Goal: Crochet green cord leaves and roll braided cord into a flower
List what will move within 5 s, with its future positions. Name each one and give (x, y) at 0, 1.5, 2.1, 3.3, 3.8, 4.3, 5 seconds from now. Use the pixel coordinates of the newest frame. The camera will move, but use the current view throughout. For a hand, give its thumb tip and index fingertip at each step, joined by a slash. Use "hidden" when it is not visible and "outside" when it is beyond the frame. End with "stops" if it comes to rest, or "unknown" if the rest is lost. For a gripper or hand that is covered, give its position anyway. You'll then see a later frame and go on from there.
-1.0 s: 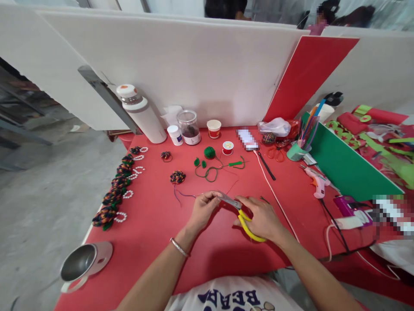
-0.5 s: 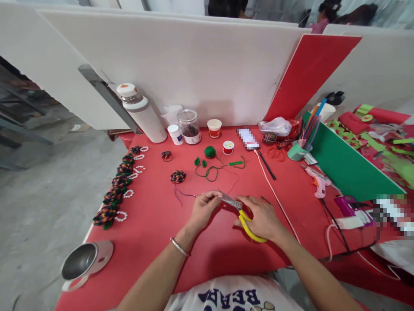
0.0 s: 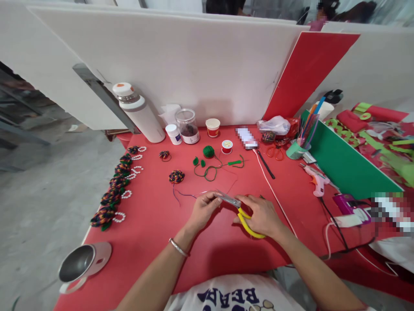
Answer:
yellow-handled scissors: (243, 212) (244, 213) (243, 212) (288, 185) stops
right hand: (233, 218)/(235, 198) (236, 220)/(237, 201) (236, 217)/(237, 199) (291, 186)/(296, 180) (224, 201)/(219, 197) (228, 196)/(228, 203) (237, 185)/(236, 197)

